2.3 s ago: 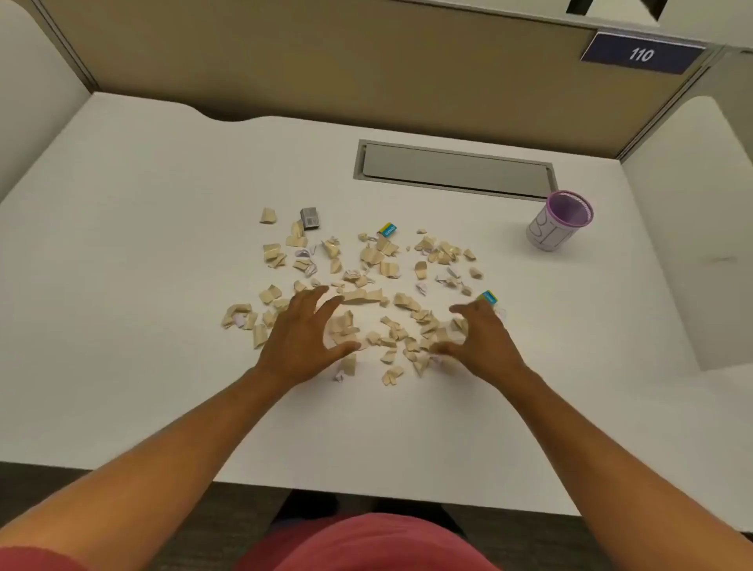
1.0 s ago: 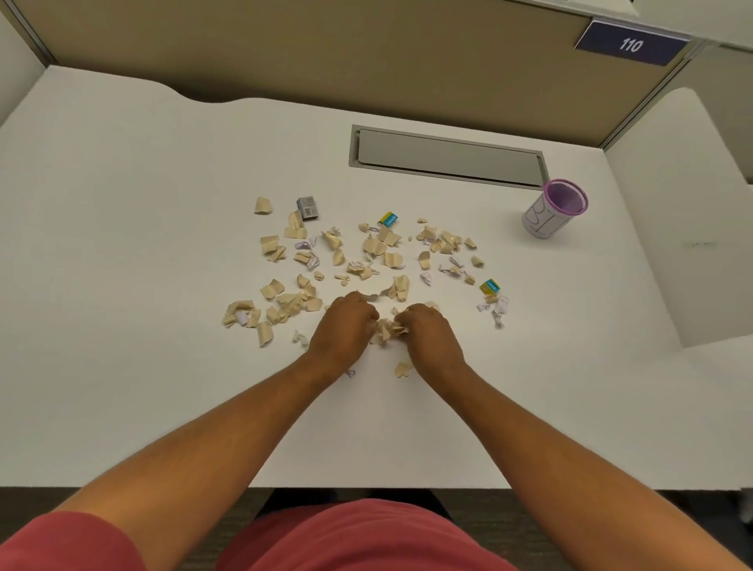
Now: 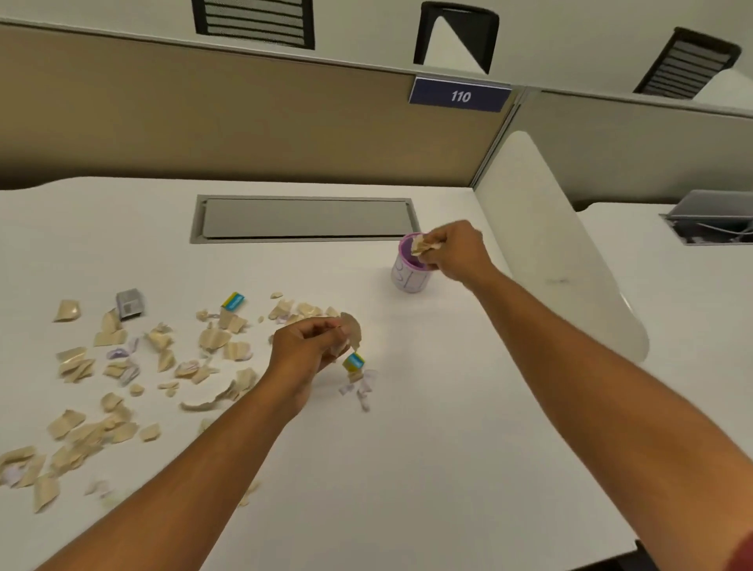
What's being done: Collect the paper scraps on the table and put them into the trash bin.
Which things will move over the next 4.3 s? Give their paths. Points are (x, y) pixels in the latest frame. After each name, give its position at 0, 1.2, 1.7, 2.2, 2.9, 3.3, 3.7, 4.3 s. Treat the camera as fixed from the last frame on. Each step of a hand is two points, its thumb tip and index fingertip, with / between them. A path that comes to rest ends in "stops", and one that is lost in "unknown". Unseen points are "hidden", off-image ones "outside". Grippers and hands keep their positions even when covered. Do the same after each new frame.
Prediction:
small blue and yellow box: (354, 363) (354, 363) (354, 363) (354, 363) (359, 390) (375, 350) (390, 311) (411, 256)
bunch of beige paper scraps: (420, 245) (422, 261) (422, 261) (422, 261) (422, 261) (422, 261) hidden hidden
bunch of beige paper scraps: (348, 328) (428, 245) (422, 262) (422, 262) hidden hidden hidden hidden
bunch of beige paper scraps: hidden (237, 476) (237, 476) (237, 476) (243, 473) (257, 400) (264, 343) (419, 236)
left hand: (343, 336)/(341, 329) (437, 253)/(433, 239) (395, 283)/(388, 256) (248, 433)/(229, 387) (249, 455)/(240, 409) (243, 415)/(252, 409) (268, 352)/(266, 349) (420, 235)/(415, 233)
right hand: (419, 259)/(424, 246) (421, 355)/(412, 349) (389, 371)/(394, 338) (358, 390)/(372, 347) (369, 413)/(349, 392) (347, 401)/(335, 399) (412, 264)/(409, 257) (440, 238)/(429, 234)

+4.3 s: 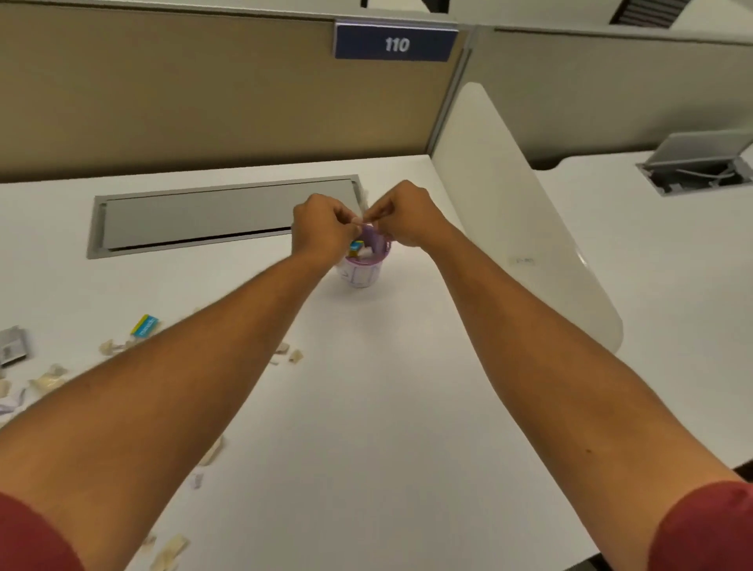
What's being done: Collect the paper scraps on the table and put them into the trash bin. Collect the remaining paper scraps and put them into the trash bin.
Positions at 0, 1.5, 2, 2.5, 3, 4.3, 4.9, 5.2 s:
bunch of beige paper scraps: (356, 226) (369, 249) hidden hidden hidden hidden hidden hidden
bunch of beige and white paper scraps: hidden hidden (323, 269) (362, 227) (370, 248) (343, 264) stops
bunch of beige and white paper scraps: hidden hidden hidden hidden hidden (189, 438) (156, 441) (160, 443)
left hand: (358, 225)/(353, 223) (273, 354)/(286, 351) (326, 253)/(325, 243) (358, 230)/(364, 224) (368, 245)/(363, 236) (161, 492)/(132, 424) (116, 476)/(105, 434) outside
right hand: (382, 226)/(370, 222) (344, 324)/(335, 324) (358, 250)/(355, 243) (377, 230)/(373, 232) (394, 230)/(384, 230) (207, 452)/(198, 386) (160, 450)/(169, 382) (187, 388)/(215, 345)

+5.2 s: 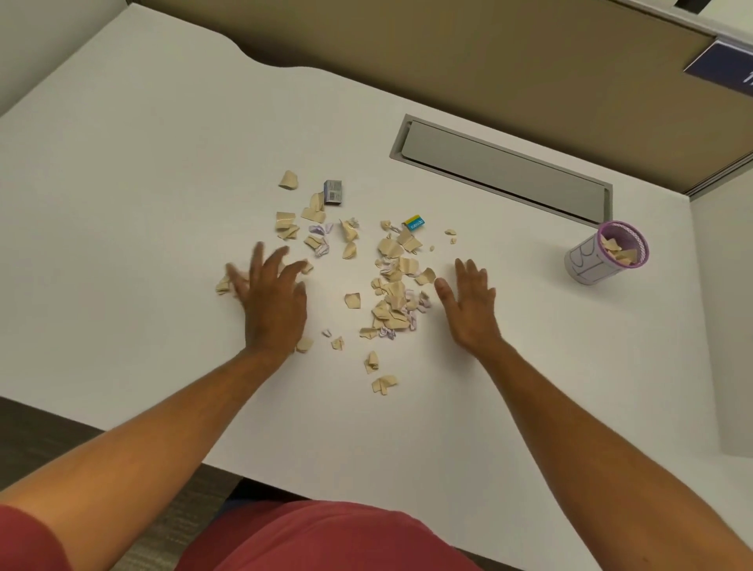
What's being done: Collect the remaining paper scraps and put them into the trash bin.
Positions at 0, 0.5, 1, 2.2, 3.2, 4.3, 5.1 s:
bunch of beige and white paper scraps: (394, 310) (384, 307) (379, 314) (605, 241) (622, 256) (622, 259) (615, 252)
left hand: (296, 283)/(301, 266) (377, 320)/(366, 280) (367, 313)/(373, 306) (607, 232)/(601, 227) (627, 251)/(622, 251) (617, 257)/(622, 251) (338, 275)/(325, 251)
right hand: (441, 282)/(459, 263) (386, 310)/(407, 270) (387, 324)/(381, 311) (613, 254)/(626, 237) (641, 306)/(643, 291) (580, 336)/(605, 315) (458, 318)/(466, 296)

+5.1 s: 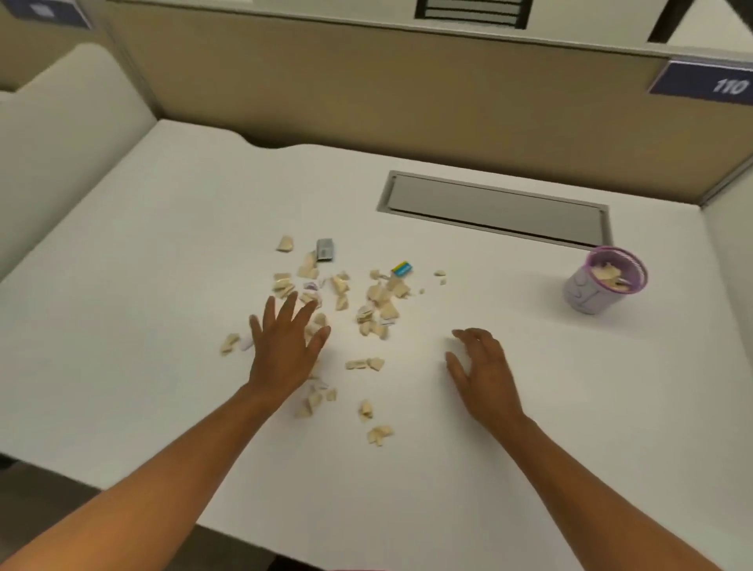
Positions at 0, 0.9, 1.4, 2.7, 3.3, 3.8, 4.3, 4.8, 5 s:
bunch of beige and white paper scraps: (381, 304) (363, 299) (346, 333) (332, 336) (467, 309) (624, 260) (621, 266) (621, 267) (610, 270)
left hand: (326, 328)/(315, 305) (312, 308)/(315, 276) (287, 356)/(293, 315) (314, 334)/(315, 344) (413, 303)/(413, 300) (627, 265)/(616, 257) (629, 242)/(639, 243) (656, 229)/(642, 242) (612, 216)/(614, 239)
right hand: (449, 359)/(456, 336) (345, 309)/(365, 285) (353, 370)/(383, 319) (346, 350)/(340, 355) (462, 314)/(463, 311) (630, 258)/(642, 255) (647, 257)/(648, 256) (643, 272)/(646, 261) (653, 275)/(654, 264)

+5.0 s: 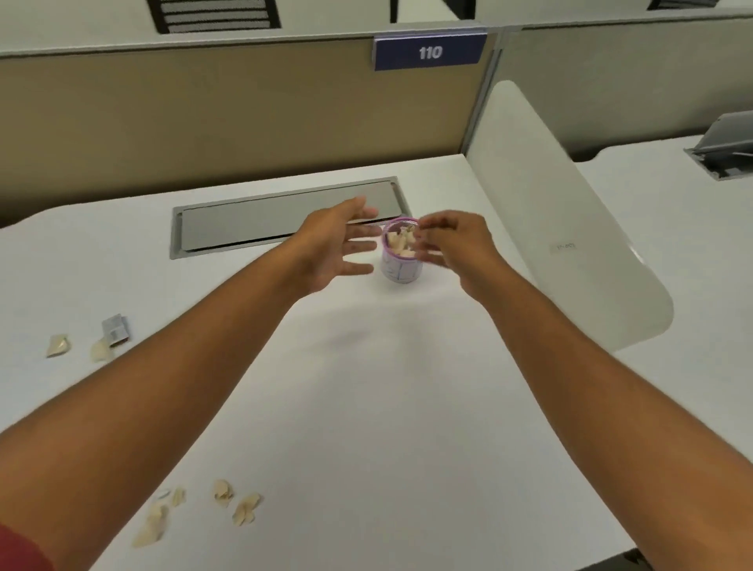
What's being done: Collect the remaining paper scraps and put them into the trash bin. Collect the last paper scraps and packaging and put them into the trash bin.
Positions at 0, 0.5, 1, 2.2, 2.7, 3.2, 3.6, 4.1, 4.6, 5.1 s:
bunch of beige and white paper scraps: hidden (169, 425) (166, 451) (169, 416) (170, 416) (174, 414) (210, 377) (387, 247) (405, 230) (408, 236)
left hand: (363, 202)/(379, 219) (155, 489)/(149, 455) (169, 479)/(160, 440) (134, 396)/(146, 348) (163, 469)/(140, 385) (156, 424)/(161, 419) (192, 387)/(194, 379) (377, 253)/(373, 249) (393, 182)/(392, 220) (389, 163)/(392, 215)
right hand: (422, 239)/(419, 229) (258, 524)/(268, 454) (173, 478)/(181, 441) (167, 364)/(167, 342) (165, 451)/(164, 374) (182, 420)/(177, 419) (211, 382)/(217, 371) (386, 262)/(391, 252) (428, 210)/(423, 226) (439, 198)/(432, 214)

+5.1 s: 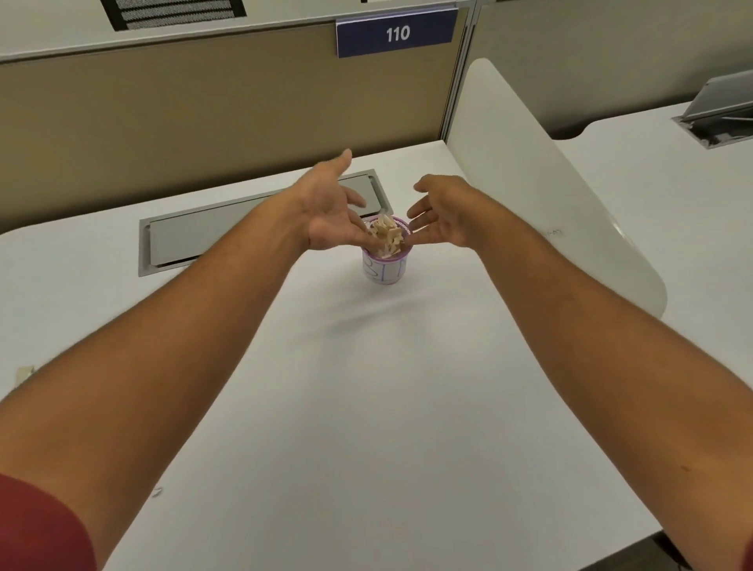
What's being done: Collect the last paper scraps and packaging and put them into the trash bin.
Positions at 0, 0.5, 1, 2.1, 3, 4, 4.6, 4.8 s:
small bunch of beige paper scraps: hidden hidden hidden (150, 449) (150, 449) (130, 452) (148, 441) (131, 452)
left hand: (358, 159)/(368, 213) (371, 180)/(384, 233) (333, 287)/(330, 284) (216, 426)/(216, 405) (84, 438)/(84, 401) (96, 500)/(79, 450) (87, 477)/(86, 433) (93, 482)/(79, 435)
right hand: (415, 193)/(410, 210) (395, 199)/(389, 226) (370, 262)/(375, 252) (306, 336)/(299, 320) (152, 440)/(175, 380) (135, 478)/(151, 399) (147, 474)/(151, 413) (110, 500)/(101, 435)

